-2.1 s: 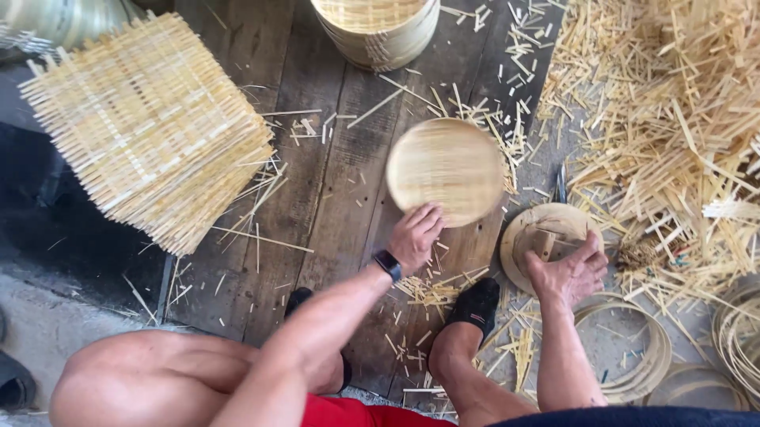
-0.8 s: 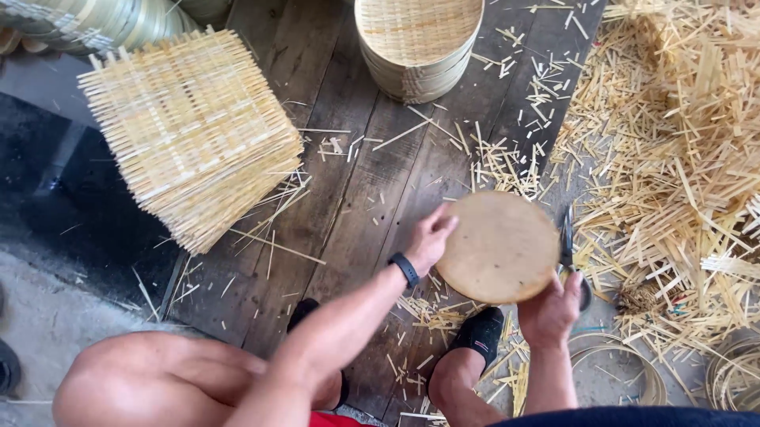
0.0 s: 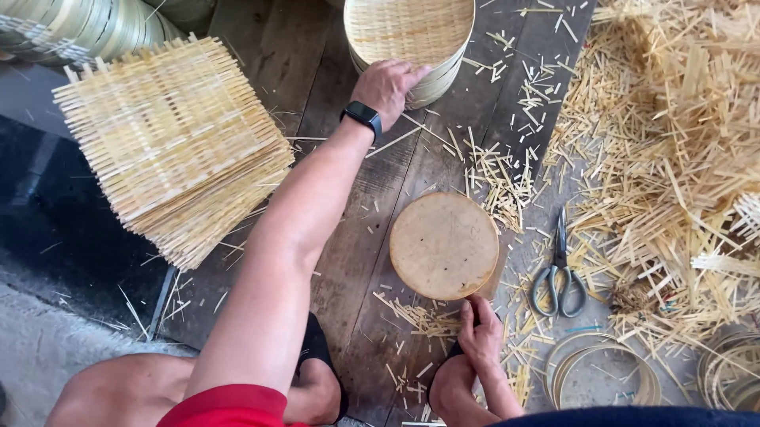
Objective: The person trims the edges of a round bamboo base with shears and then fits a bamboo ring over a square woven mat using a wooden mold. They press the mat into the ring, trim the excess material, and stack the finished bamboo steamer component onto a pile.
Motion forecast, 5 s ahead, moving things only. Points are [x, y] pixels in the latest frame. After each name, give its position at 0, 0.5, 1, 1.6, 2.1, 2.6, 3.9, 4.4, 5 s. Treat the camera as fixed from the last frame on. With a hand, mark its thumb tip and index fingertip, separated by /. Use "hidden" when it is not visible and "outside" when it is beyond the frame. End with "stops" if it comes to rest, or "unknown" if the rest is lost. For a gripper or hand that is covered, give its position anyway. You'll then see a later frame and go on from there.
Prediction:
woven bamboo mat: [164, 130] [164, 130] [146, 114] [220, 161] [229, 157] [350, 109] [463, 230] [449, 232] [449, 232]
thin bamboo ring: hidden hidden hidden hidden hidden hidden [626, 402] [618, 388] outside
left hand: [399, 75]/[429, 64] [305, 154]/[308, 95] [155, 152]/[155, 162] [224, 243]/[204, 183] [201, 239]/[204, 187] [233, 218]/[253, 194] [430, 293]/[464, 259] [432, 293]/[463, 253] [556, 293]/[548, 253]
right hand: [466, 305]/[470, 296] [469, 309]/[470, 301] [462, 309]/[462, 302] [456, 306]/[458, 299] [465, 309]/[466, 301] [520, 269]/[487, 258] [540, 296]/[546, 294] outside [742, 397]/[744, 394]

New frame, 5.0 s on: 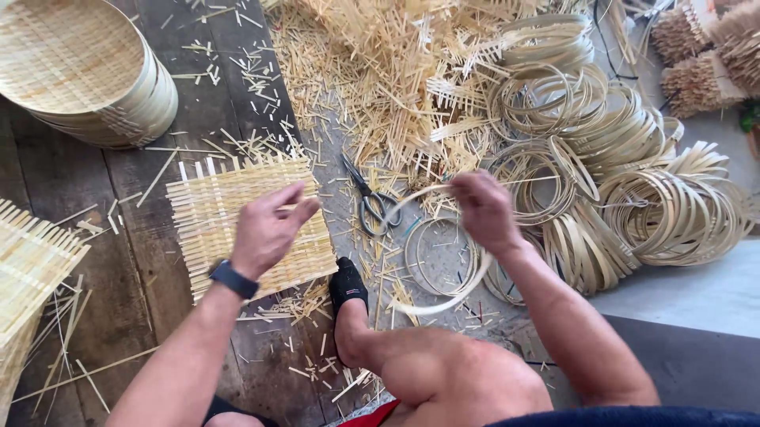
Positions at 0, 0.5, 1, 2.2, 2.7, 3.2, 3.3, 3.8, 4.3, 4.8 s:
woven bamboo mat: [249, 228] [249, 228] [249, 228] [249, 228] [249, 228] [249, 228] [249, 228] [249, 228] [253, 209] [255, 216]
thin bamboo ring: [437, 249] [298, 331] [231, 244] [232, 258] [230, 251] [230, 247] [227, 245] [223, 248] [232, 223] [233, 226]
left hand: [316, 207]/[304, 186] [192, 210]/[219, 270] [158, 231]/[181, 244] [193, 253]/[193, 244] [192, 263]/[186, 256] [199, 265]/[192, 260] [196, 262]/[188, 256] [197, 263]/[188, 256] [226, 185]/[228, 177] [230, 191]/[231, 185]
right hand: [452, 186]/[451, 184] [249, 272]/[234, 260] [337, 171]/[321, 192] [301, 220]/[308, 215] [297, 223]/[301, 213] [294, 215]/[298, 211] [293, 215]/[297, 211] [291, 219]/[296, 215] [234, 294]/[212, 252] [241, 284]/[219, 259]

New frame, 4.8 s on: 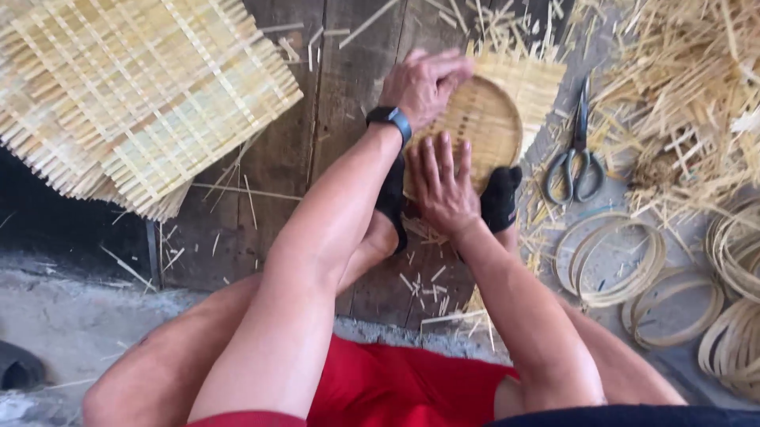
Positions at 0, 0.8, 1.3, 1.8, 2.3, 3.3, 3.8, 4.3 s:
round wooden mold: hidden hidden hidden [432, 172] [471, 156] [461, 167] [465, 171] [468, 178]
woven bamboo mat: [475, 125] [459, 143] [457, 141] [437, 216] [515, 186] [466, 168] [467, 175] [470, 179]
thin bamboo ring: [465, 136] [458, 143] [455, 139] [432, 174] [467, 159] [459, 167] [462, 171] [466, 177]
metal shears: [578, 152] [578, 152] [578, 152] [554, 182] [570, 172] [520, 176] [526, 172] [528, 174]
left hand: [465, 77]/[465, 67] [462, 78]/[458, 83] [477, 94]/[456, 75] [404, 215]/[418, 203] [481, 181]/[487, 138] [476, 195]/[479, 123] [461, 207]/[494, 133] [488, 211]/[474, 137]
right hand: [418, 189]/[414, 152] [496, 84]/[492, 79] [610, 57]/[577, 65] [563, 219]/[572, 211] [561, 198]/[561, 191] [525, 205]/[557, 188] [542, 184]/[561, 176] [542, 180]/[560, 171]

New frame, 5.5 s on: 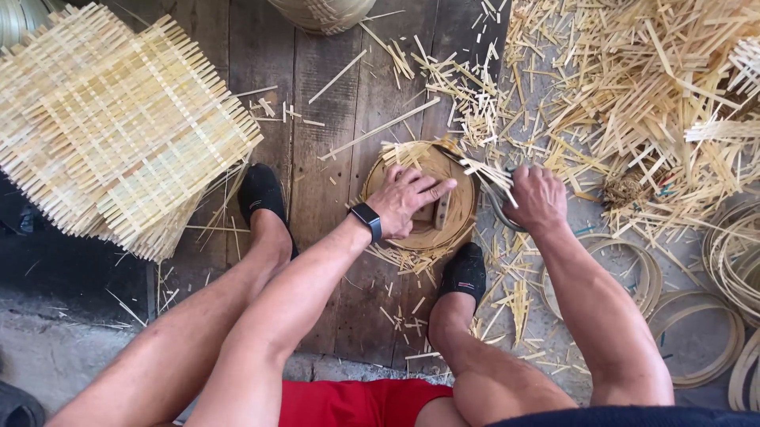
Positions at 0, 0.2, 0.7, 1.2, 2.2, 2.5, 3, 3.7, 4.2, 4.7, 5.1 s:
round wooden mold: [423, 198] [420, 195] [421, 194] [424, 202] [419, 191] [421, 194] [420, 193] [427, 197] [439, 206] stops
woven bamboo mat: [422, 199] [419, 197] [421, 197] [423, 202] [418, 193] [421, 196] [420, 194] [427, 197] [438, 208] stops
thin bamboo ring: [422, 197] [419, 194] [421, 194] [423, 200] [417, 191] [420, 194] [418, 193] [427, 194] [430, 199] [445, 208] [457, 214]
metal shears: [493, 190] [504, 185] [503, 185] [498, 199] [513, 184] [499, 190] [518, 177] [593, 203] [510, 216] [574, 197] [574, 197]
left hand: [405, 219]/[458, 180] [445, 211]/[388, 154] [432, 228]/[427, 156] [410, 242]/[455, 178] [430, 223]/[436, 156] [437, 232]/[457, 180] [429, 230]/[456, 196] [432, 149]/[422, 136] [428, 153]/[428, 142] [468, 155]/[462, 148] [459, 150]/[453, 136]
right hand: [500, 195]/[526, 179] [511, 198]/[538, 190] [508, 193]/[535, 177] [503, 193]/[525, 174] [511, 184]/[534, 187] [502, 185]/[522, 170] [529, 176]/[543, 177] [565, 213]/[578, 224] [520, 231]/[537, 234] [500, 202]/[500, 199] [511, 208]/[516, 210]

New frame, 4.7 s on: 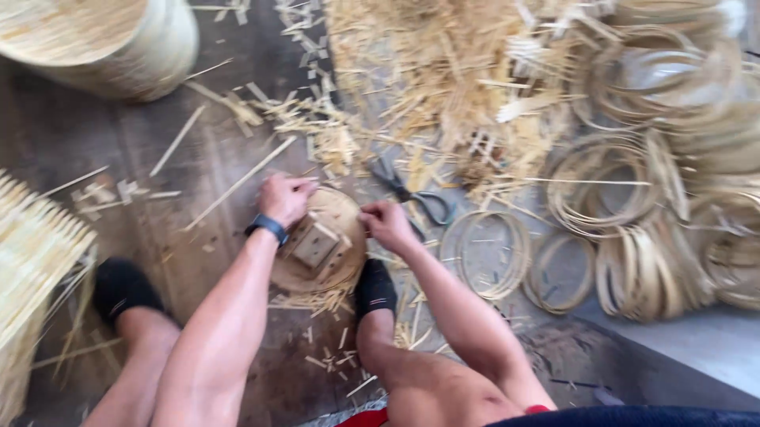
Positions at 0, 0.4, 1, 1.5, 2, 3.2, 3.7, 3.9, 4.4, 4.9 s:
round wooden mold: [315, 242] [315, 242] [315, 242] [312, 216] [342, 216] [365, 238] [352, 230] [354, 228] [353, 225] [317, 204]
woven bamboo mat: [315, 242] [315, 242] [315, 242] [312, 219] [327, 209] [267, 184] outside outside outside outside
woven bamboo mat: [33, 255] [33, 255] [33, 255] [33, 255] [33, 255] [33, 255] [33, 255] [33, 255] [33, 255] outside
thin bamboo ring: [315, 241] [325, 243] [326, 240] [311, 220] [326, 211] [267, 184] outside outside outside outside
left hand: [317, 186]/[310, 181] [305, 184]/[295, 173] [276, 227]/[274, 225] [285, 255]/[286, 247] [300, 224]/[298, 196] [299, 246]/[305, 223] [109, 88]/[110, 55] [82, 42]/[88, 14] [82, 29]/[97, 18] [60, 278]/outside
right hand: [361, 216]/[361, 214] [371, 219]/[377, 219] [378, 218]/[377, 222] [357, 229]/[357, 232] [317, 258]/[334, 203] [385, 253]/[376, 236] [410, 234]/[380, 231] [400, 228]/[386, 213] [382, 227]/[375, 217] [345, 236]/[340, 233]

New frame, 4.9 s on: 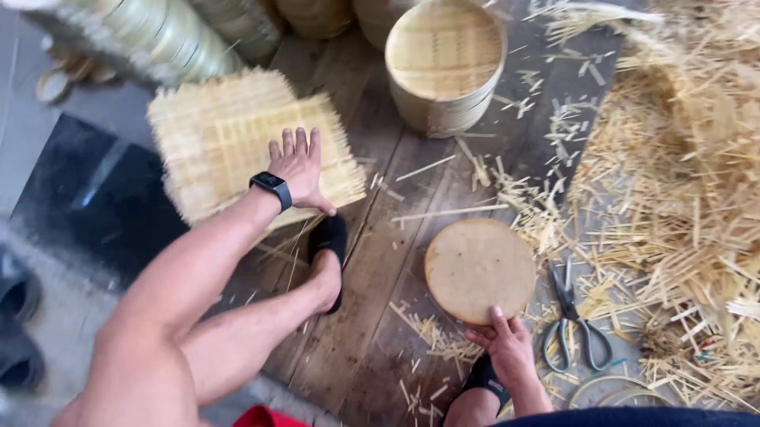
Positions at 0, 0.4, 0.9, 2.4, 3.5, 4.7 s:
woven bamboo mat: [279, 160] [311, 161] [489, 262] [508, 283] stops
thin bamboo ring: hidden hidden hidden outside [584, 394] [517, 297]
left hand: [331, 204]/[314, 124] [343, 190]/[346, 179] [431, 244]/[414, 221] [487, 311]/[512, 268] [557, 284]/[561, 292] [475, 215]/[462, 232]
right hand: [495, 309]/[488, 305] [532, 314]/[519, 332] [528, 289]/[532, 287] outside [598, 320]/[621, 311] [618, 280]/[602, 310]

